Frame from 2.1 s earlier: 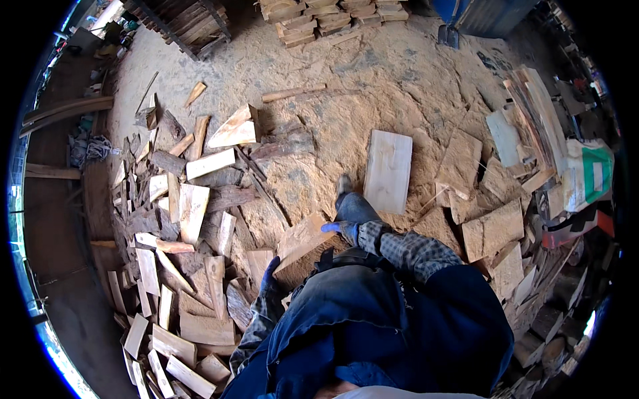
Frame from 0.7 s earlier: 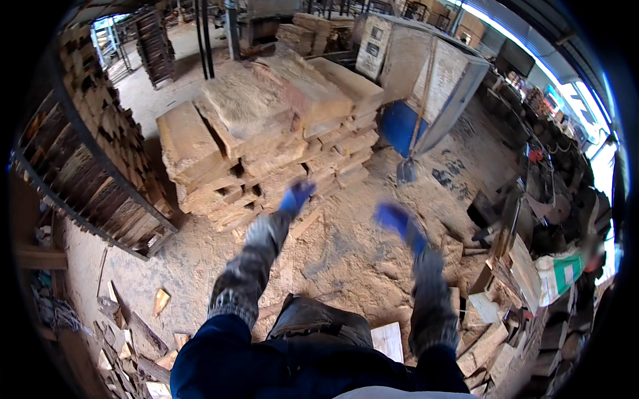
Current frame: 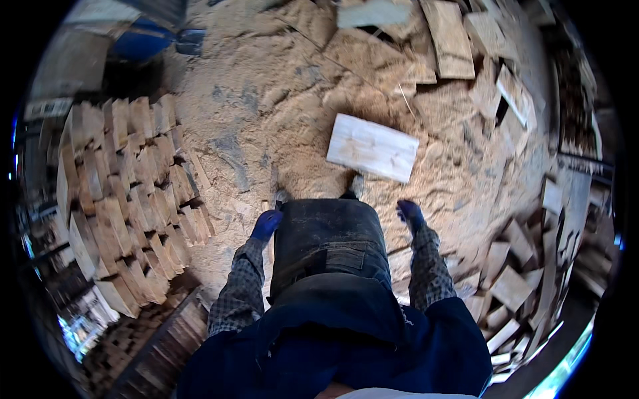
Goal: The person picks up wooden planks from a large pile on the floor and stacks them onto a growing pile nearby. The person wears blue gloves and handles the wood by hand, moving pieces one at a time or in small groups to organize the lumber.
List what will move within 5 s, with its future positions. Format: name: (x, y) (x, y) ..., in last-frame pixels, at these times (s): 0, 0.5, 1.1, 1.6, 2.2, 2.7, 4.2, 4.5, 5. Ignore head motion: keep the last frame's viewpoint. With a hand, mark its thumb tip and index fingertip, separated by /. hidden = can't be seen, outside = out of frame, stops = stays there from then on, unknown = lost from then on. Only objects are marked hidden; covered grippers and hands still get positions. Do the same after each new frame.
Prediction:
wide pale plank: (372, 148) (372, 148) (370, 153) (395, 179) (333, 214) (240, 277) (112, 292) (113, 287) (114, 294)
left hand: (279, 214)/(282, 217) (328, 142)/(318, 137) (344, 118)/(340, 116) (389, 171)/(384, 165) (314, 233)/(321, 236) (254, 306)/(259, 294) (142, 325)/(141, 323) (142, 322)/(143, 320) (142, 331)/(148, 330)
right hand: (399, 201)/(397, 205) (356, 185)/(351, 188) (352, 167)/(346, 167) (409, 215)/(398, 215) (374, 220)/(369, 227) (233, 256)/(244, 254) (84, 266)/(81, 261) (84, 261)/(79, 258) (61, 130)/(63, 128)

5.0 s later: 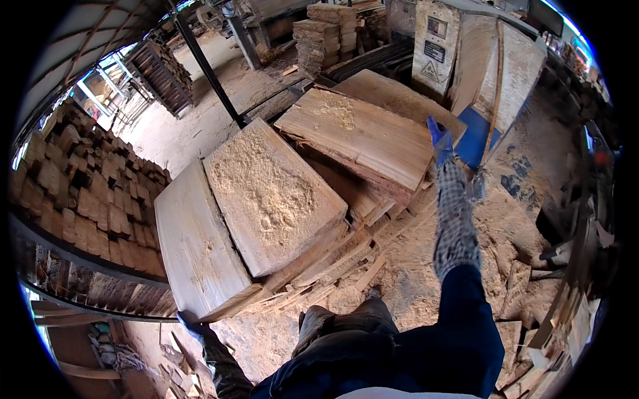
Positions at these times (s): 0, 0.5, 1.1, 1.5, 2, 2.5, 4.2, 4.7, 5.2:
wide pale plank: (198, 244) (187, 250) (185, 234) hidden hidden hidden hidden hidden hidden
thick plank with reddish bark edge: (357, 140) (343, 155) (362, 161) (362, 161) hidden hidden hidden hidden hidden
left hand: (177, 314)/(177, 309) (170, 323)/(169, 318) (225, 307)/(224, 303) (314, 303)/(310, 307) (456, 365)/(451, 362) (478, 367)/(475, 362) unknown
right hand: (434, 120)/(432, 118) (425, 154)/(417, 154) (405, 264)/(415, 259) (407, 381)/(405, 382) outside outside unknown

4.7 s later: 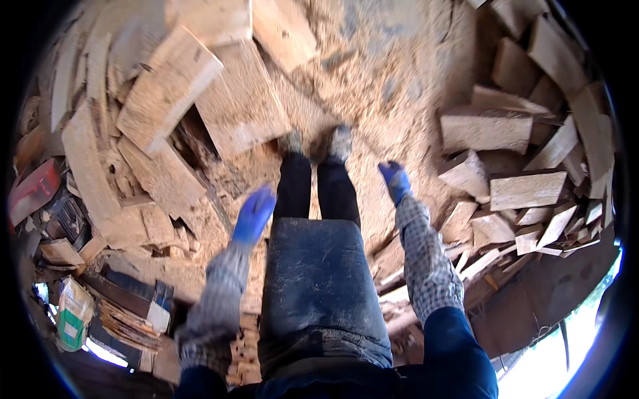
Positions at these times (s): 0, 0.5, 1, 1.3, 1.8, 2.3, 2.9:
narrow sawdust-coated wood scrap: (303, 108) (303, 108) (347, 105) (422, 301) hidden hidden hidden
long tan plank with a knot: (283, 31) (283, 31) (283, 31) (288, 35) (290, 68) (211, 184) (236, 148)
left hand: (271, 201)/(269, 191) (296, 76)/(282, 73) (315, 91)/(305, 89) (293, 54)/(285, 62) (291, 113)/(297, 115) (243, 251)/(264, 240) (277, 204)/(294, 196)
right hand: (379, 165)/(387, 162) (346, 130)/(361, 121) (354, 133)/(363, 119) (413, 269)/(421, 270) (385, 106)/(356, 118) (276, 181)/(289, 167) (226, 59)/(239, 61)

